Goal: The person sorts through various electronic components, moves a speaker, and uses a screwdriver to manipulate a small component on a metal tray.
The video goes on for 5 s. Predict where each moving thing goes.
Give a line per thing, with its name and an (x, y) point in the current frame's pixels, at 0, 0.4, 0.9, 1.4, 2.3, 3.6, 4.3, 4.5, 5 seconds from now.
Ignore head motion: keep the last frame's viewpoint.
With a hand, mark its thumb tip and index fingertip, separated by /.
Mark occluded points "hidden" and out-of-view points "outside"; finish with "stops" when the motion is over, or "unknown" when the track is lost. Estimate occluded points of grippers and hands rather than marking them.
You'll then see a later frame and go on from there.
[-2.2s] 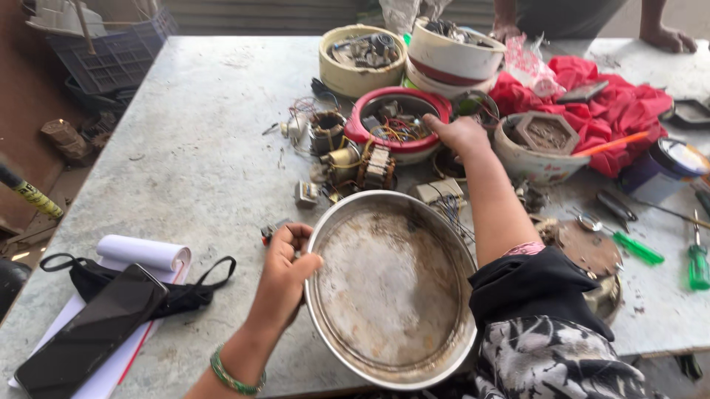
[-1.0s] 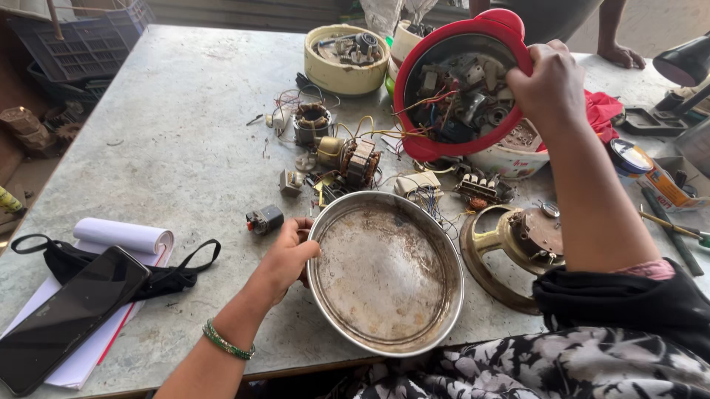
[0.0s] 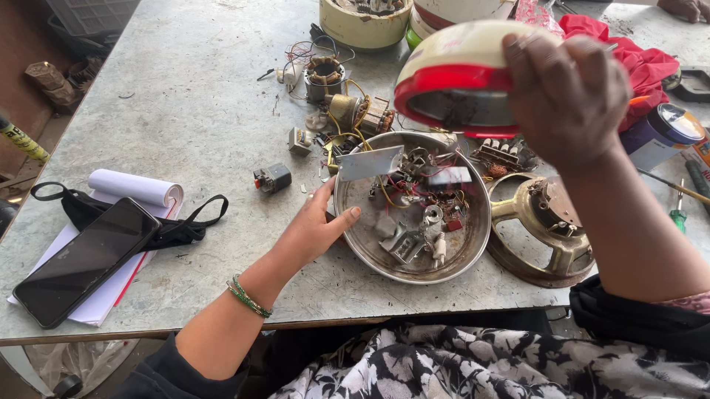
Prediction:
red-rimmed steel bowl: (475, 80) (490, 97) (472, 137) (350, 176) (265, 256) stops
black rectangular block: (449, 176) (450, 187) hidden hidden (463, 191) (633, 244) stops
small metal bracket: (406, 245) (406, 245) (406, 245) (406, 245) (406, 245) (406, 245) (613, 216) (605, 209) (658, 227)
perforated metal plate: (369, 164) (379, 217) stops
left hand: (356, 210)/(338, 177) (353, 206)/(328, 167) (382, 201)/(353, 117) (282, 160)/(283, 134) (219, 275)/(180, 247) (398, 305)/(404, 278) stops
right hand: (523, 69)/(514, 39) (535, 77)/(525, 50) (520, 96)/(531, 53) (432, 190)/(407, 169) (473, 204)/(477, 177) (483, 274)/(477, 260) (622, 235)/(624, 222) (618, 224)/(615, 217) (679, 242)/(678, 237)

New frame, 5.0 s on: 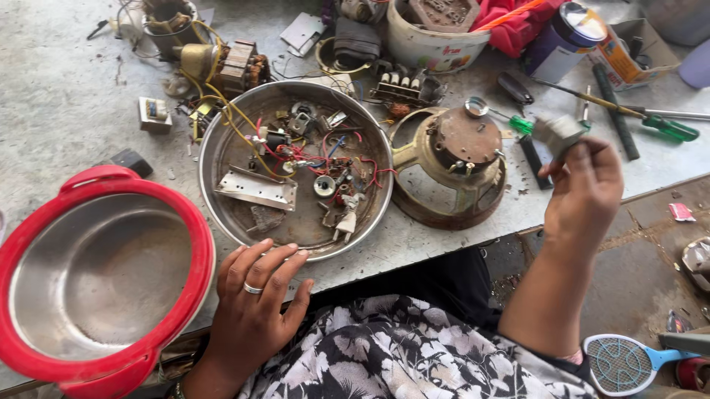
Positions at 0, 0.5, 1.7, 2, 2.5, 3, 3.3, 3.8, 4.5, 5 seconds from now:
small metal bracket: (558, 134) (507, 160) (544, 137) (512, 145) (570, 123) (492, 130) stops
perforated metal plate: (256, 190) (256, 190) (256, 190) (256, 190) (256, 190) (256, 190) (262, 199) (520, 140) (577, 138) (454, 154)
left hand: (308, 282)/(302, 254) (307, 281)/(302, 253) (305, 284)/(301, 255) (306, 281)/(303, 252) (307, 282)/(305, 254) (310, 283)/(311, 260) (306, 286)/(307, 263) (314, 284)/(316, 258) stops
right hand: (580, 145)/(579, 140) (509, 172)/(515, 161) (546, 153)/(556, 152) (524, 154)/(535, 153) (571, 137)/(578, 138) (343, 207)/(334, 192) (310, 212)/(311, 197) (535, 159)/(543, 163) (578, 168)/(588, 167) (444, 179)/(454, 170)

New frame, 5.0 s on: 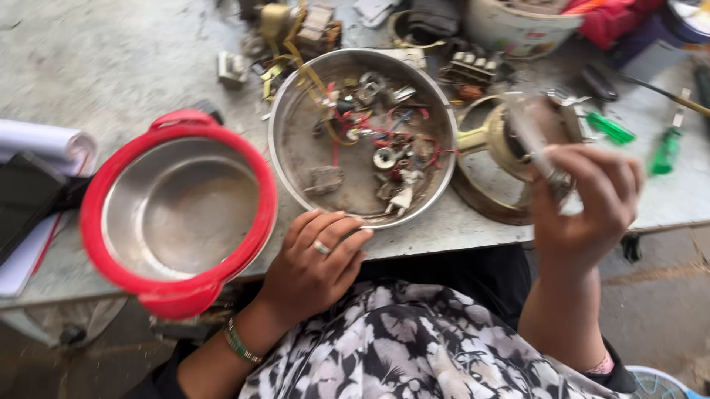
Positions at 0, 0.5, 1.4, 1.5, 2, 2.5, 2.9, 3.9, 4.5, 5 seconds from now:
perforated metal plate: (532, 139) (201, 194) stops
small switch component with red wire: (323, 180) (329, 178) (394, 186) (397, 189) (390, 190) (394, 201) (388, 202) (388, 201) (381, 213) (382, 202)
left hand: (360, 253)/(366, 228) (361, 258)/(367, 234) (380, 203)/(372, 172) (380, 204)/(376, 174) (375, 202)/(383, 177) (395, 219)/(373, 173) (393, 224)/(382, 182) (392, 221)/(382, 168) (390, 230)/(387, 186) (389, 222)/(380, 176)
right hand: (517, 164)/(531, 155) (332, 188)/(309, 157) (401, 201)/(409, 170) (401, 197)/(411, 172) (401, 196)/(394, 178) (407, 197)/(401, 181) (402, 198)/(397, 183) (409, 201)/(413, 183) (387, 215)/(394, 198) (396, 218)/(402, 180)

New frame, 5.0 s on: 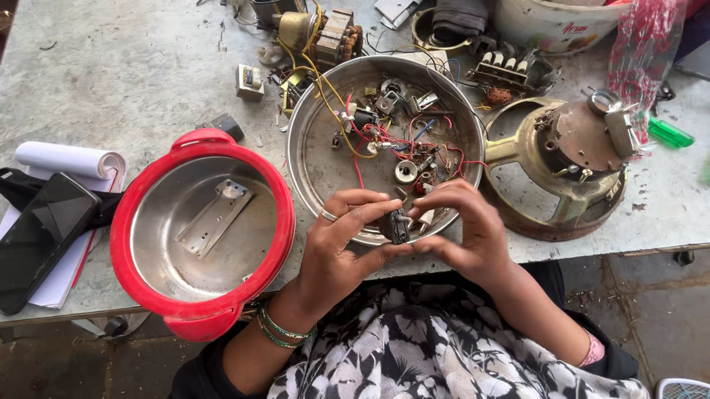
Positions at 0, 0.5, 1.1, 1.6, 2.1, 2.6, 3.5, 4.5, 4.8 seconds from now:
small switch component with red wire: (396, 226) (391, 225) (393, 222) (399, 230) (405, 197) (432, 183) (402, 219) (391, 210) (388, 215)
left hand: (403, 250)/(393, 203) (402, 252)/(389, 204) (399, 242)/(384, 204) (397, 250)/(387, 214) (363, 204)/(366, 187) (366, 200)/(369, 181) (394, 231)/(386, 211) (379, 224)/(397, 192) (382, 222)/(396, 190)
right hand: (411, 243)/(417, 203) (399, 247)/(396, 200) (407, 247)/(396, 198) (413, 232)/(394, 208) (423, 201)/(412, 175) (455, 187)/(449, 164) (406, 231)/(402, 210) (382, 233)/(385, 227) (380, 227)/(391, 223)

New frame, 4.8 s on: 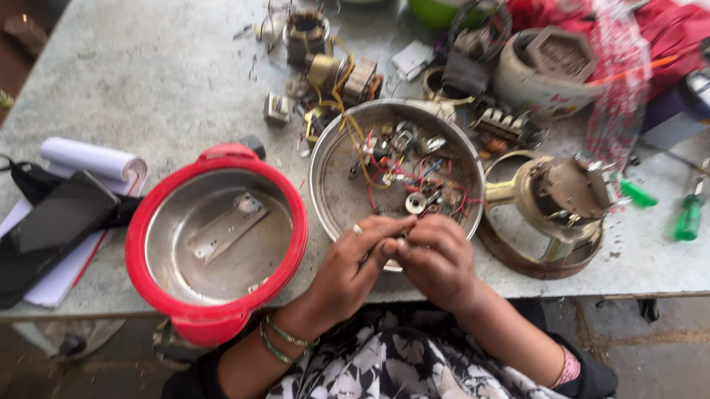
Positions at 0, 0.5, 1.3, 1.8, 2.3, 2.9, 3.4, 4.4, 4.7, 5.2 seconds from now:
small switch component with red wire: (399, 239) (405, 237) (401, 231) (408, 246) (403, 245) (410, 245) (408, 244) (459, 219) (424, 212) (401, 234)
small black plastic casing: hidden hidden hidden hidden hidden hidden hidden (349, 230) (378, 217) (378, 217)
left hand: (394, 245)/(410, 217) (404, 260)/(404, 214) (397, 249)/(401, 200) (402, 263)/(416, 221) (410, 265)/(409, 227) (413, 262)/(412, 228) (401, 260)/(408, 226) (345, 222)/(357, 210) (389, 224)/(391, 181) (397, 237)/(397, 215)
right hand: (389, 250)/(402, 248) (427, 233)/(424, 231) (415, 244)/(422, 223) (413, 257)/(415, 248) (409, 255)/(414, 247) (425, 244)/(424, 240) (411, 264)/(417, 240) (468, 231)/(469, 230) (439, 222)/(437, 213) (408, 250)/(412, 231)

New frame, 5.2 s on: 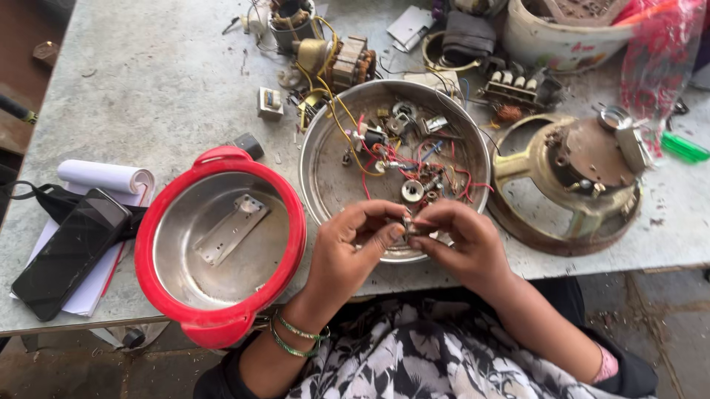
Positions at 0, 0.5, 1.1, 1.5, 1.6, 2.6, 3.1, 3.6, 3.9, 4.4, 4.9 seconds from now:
small switch component with red wire: (407, 226) (411, 230) (419, 237) (420, 246) (418, 246) (383, 237) (389, 224) (419, 233) (411, 232) (413, 223) (415, 230)
green-handled screwdriver: (677, 146) (677, 146) (677, 146) (677, 146) (677, 146) (677, 146) (702, 145) (578, 287) (472, 283) (469, 273) (471, 268)
left hand: (401, 231)/(400, 207) (405, 237)/(404, 218) (413, 235)/(409, 223) (419, 247)/(413, 239) (418, 247)/(413, 241) (389, 237)/(392, 227) (392, 233)/(394, 214) (398, 226)/(409, 216) (392, 224)/(401, 212) (407, 228)/(410, 219) (403, 222)/(408, 215)
right hand: (417, 241)/(420, 221) (422, 240)/(420, 227) (430, 240)/(427, 226) (429, 251)/(436, 238) (429, 253)/(435, 239) outside (699, 159)/outside (572, 296)/(563, 253) (493, 306)/(472, 277) (491, 288)/(467, 268) (481, 291)/(470, 264)

